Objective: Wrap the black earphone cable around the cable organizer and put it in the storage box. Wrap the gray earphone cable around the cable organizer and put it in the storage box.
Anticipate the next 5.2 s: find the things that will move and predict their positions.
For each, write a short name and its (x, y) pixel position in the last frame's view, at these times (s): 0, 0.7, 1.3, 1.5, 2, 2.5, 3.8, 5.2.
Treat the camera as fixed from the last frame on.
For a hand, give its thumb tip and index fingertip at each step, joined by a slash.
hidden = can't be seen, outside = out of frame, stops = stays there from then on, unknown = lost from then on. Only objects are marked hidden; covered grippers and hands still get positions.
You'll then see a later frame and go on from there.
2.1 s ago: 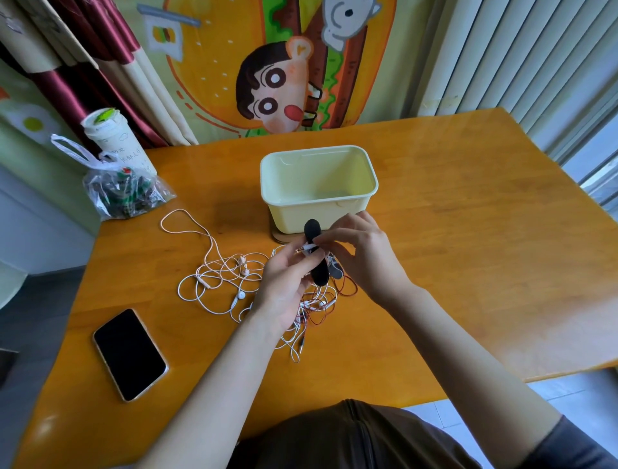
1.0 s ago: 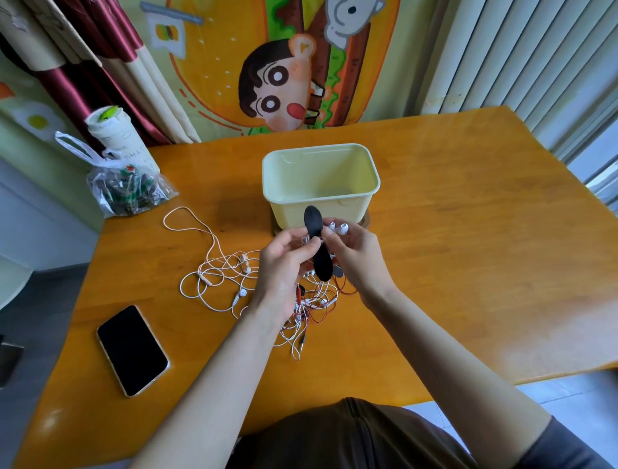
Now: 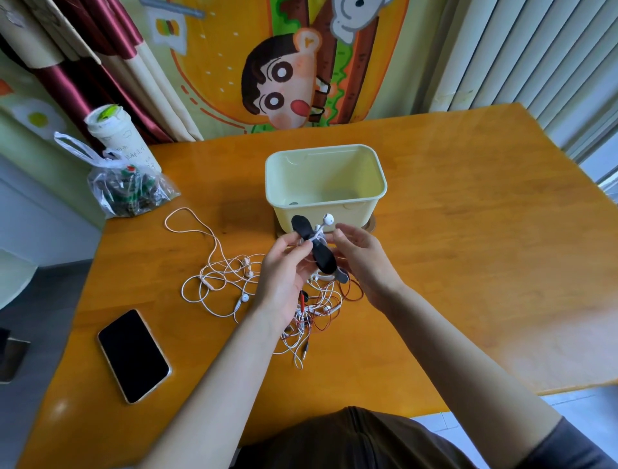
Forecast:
black cable organizer wrapped with white earphones: (315, 243) (303, 171) (287, 196) (286, 200) (291, 197) stops
grayish-white earphone cable: hidden (309, 283) (309, 283) (309, 283) (309, 283) (295, 282) (322, 221) (303, 246)
left hand: (312, 243)/(314, 231) (293, 176)/(283, 163) (276, 201)/(273, 195) (275, 200)/(272, 195) (283, 245)/(282, 240) (292, 294)/(290, 287) (286, 265)/(295, 283) (258, 244)/(273, 248)
right hand: (333, 229)/(328, 228) (299, 184)/(310, 174) (289, 202)/(296, 192) (285, 202)/(293, 200) (298, 236)/(295, 227) (299, 282)/(290, 269) (353, 185)/(344, 193) (335, 251)/(342, 258)

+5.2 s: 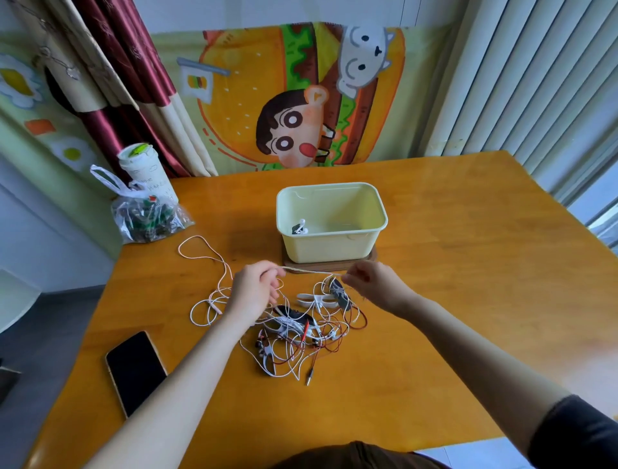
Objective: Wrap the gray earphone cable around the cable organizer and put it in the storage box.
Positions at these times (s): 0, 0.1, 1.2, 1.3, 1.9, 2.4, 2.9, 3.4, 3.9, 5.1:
grayish-white earphone cable: (311, 272) (305, 282) (309, 287) (315, 286) (315, 276) (298, 267) (294, 263) (313, 276) (306, 282) (297, 288)
left hand: (270, 268)/(284, 273) (251, 282)/(264, 285) (239, 298)/(256, 304) (246, 307)/(259, 294) (303, 278)/(307, 278) (274, 259)/(281, 264) (250, 259)/(257, 264) (307, 276)/(316, 266) (277, 276)/(283, 280) (240, 296)/(247, 300)
right hand: (341, 277)/(348, 284) (348, 286)/(355, 292) (345, 280)/(350, 281) (338, 278)/(342, 280) (322, 280)/(314, 269) (341, 282)/(338, 258) (328, 267)/(329, 276) (312, 280)/(315, 279) (329, 284)/(336, 291) (341, 276)/(343, 280)

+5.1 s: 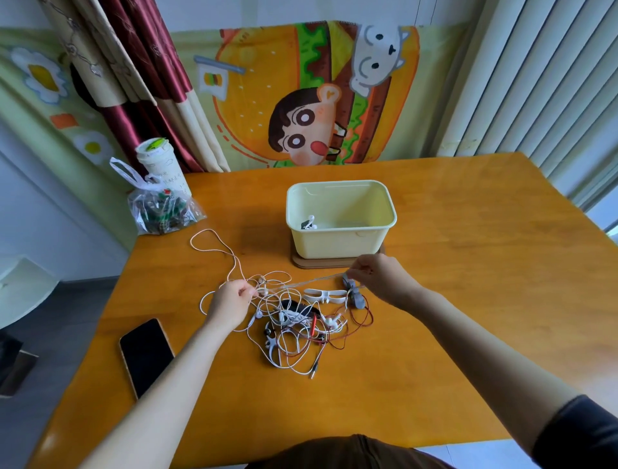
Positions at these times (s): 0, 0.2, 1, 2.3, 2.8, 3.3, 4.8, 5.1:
gray cable organizer: (353, 292) (353, 292) (353, 292) (350, 280) (348, 272) (333, 272) (316, 270) (324, 282)
grayish-white earphone cable: (304, 282) (308, 280) (311, 279) (307, 301) (305, 298) (308, 291) (322, 276) (330, 278)
left hand: (249, 287)/(255, 291) (286, 274)/(292, 262) (251, 275)/(261, 286) (297, 299)/(311, 304) (298, 299)/(310, 297) (308, 295)/(316, 291) (320, 272)/(327, 287) (335, 289)/(335, 302)
right hand: (347, 270)/(350, 274) (323, 274)/(324, 274) (358, 275)/(365, 285) (358, 294)/(350, 283) (359, 286)/(355, 286) (345, 281)/(353, 270) (330, 277)/(328, 279) (329, 270)/(329, 294)

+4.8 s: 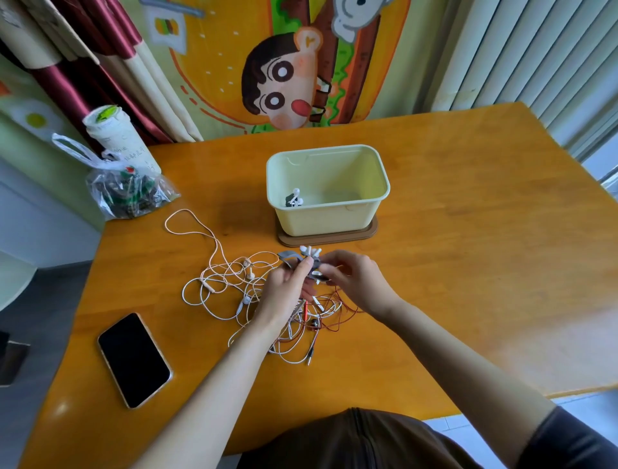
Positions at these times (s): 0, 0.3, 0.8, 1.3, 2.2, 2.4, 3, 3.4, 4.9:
gray cable organizer: (303, 262) (313, 274) (310, 249) (316, 270) (312, 313) (311, 323) stops
grayish-white earphone cable: (311, 261) (320, 263) (375, 230) (326, 256) (325, 301) (321, 286) (351, 229) (350, 244) (374, 253)
left hand: (309, 258)/(317, 273) (325, 275)/(327, 290) (322, 252)/(320, 245) (322, 260)/(322, 256) (319, 292)/(328, 263) (298, 283)/(306, 280) (307, 286)/(309, 270) (323, 233)/(332, 254) (363, 245)/(366, 268)
right hand: (320, 263)/(317, 264) (318, 255)/(320, 280) (389, 136)/(377, 155) (327, 252)/(329, 264) (325, 286)/(323, 288) (329, 284)/(333, 285) (370, 212)/(383, 223) (357, 253)/(370, 264) (378, 250)/(383, 259)

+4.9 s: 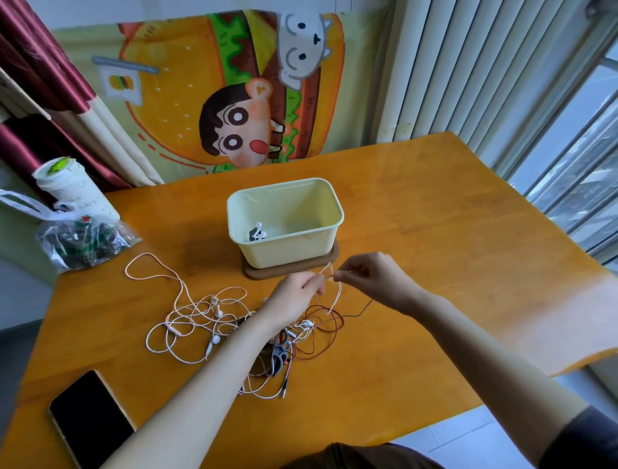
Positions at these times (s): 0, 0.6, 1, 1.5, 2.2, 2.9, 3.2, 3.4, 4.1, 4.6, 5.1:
grayish-white earphone cable: (331, 277) (368, 192) (371, 241) (350, 268) (350, 259) (392, 258) (359, 285) (356, 313) (356, 350) (337, 352) (333, 357)
left hand: (321, 271)/(325, 292) (293, 237)/(300, 254) (277, 245)/(287, 251) (331, 249)/(343, 256) (282, 249)/(292, 255) (299, 272)/(303, 283) (335, 297)/(340, 304) (338, 302)/(342, 300) (320, 318)/(328, 326) (295, 321)/(297, 324) (304, 330)/(303, 326)
right hand: (334, 273)/(339, 282) (394, 172)/(403, 184) (393, 245)/(395, 257) (341, 248)/(350, 265) (391, 254)/(390, 268) (425, 259)/(432, 265) (362, 286)/(354, 256) (333, 296)/(330, 292) (328, 331)/(324, 297) (308, 323)/(304, 317) (301, 340)/(301, 334)

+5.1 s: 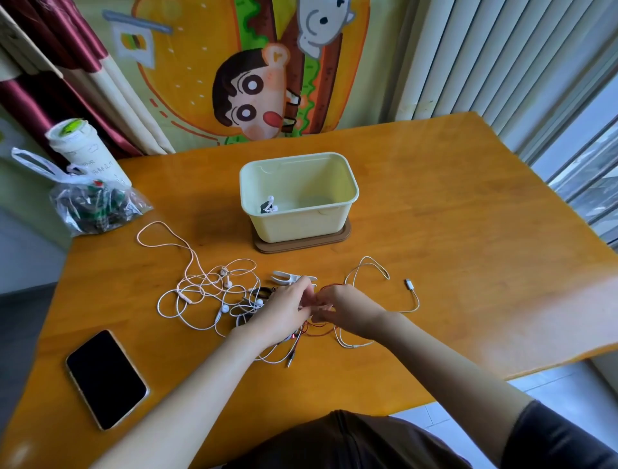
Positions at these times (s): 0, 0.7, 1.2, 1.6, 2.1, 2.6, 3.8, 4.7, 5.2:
gray cable organizer: (289, 325) (287, 321) (295, 317) (292, 309) (294, 259) (299, 265) (308, 252) (310, 247) (298, 252)
grayish-white earphone cable: (341, 332) (346, 331) (348, 332) (345, 331) (337, 319) (334, 317) (328, 288) (329, 291) (321, 292)
left hand: (314, 304)/(313, 300) (293, 325)/(281, 303) (281, 320)/(283, 316) (290, 296)/(283, 309) (282, 271)/(289, 276) (294, 272)/(299, 275) (307, 272)/(307, 269) (313, 270)/(314, 250) (298, 252)/(302, 251)
right hand: (310, 313)/(310, 308) (330, 294)/(334, 297) (332, 291)/(335, 299) (336, 287)/(336, 293) (329, 268)/(326, 274) (318, 264)/(315, 274) (314, 249)/(309, 253) (322, 245)/(320, 247) (308, 251)/(310, 251)

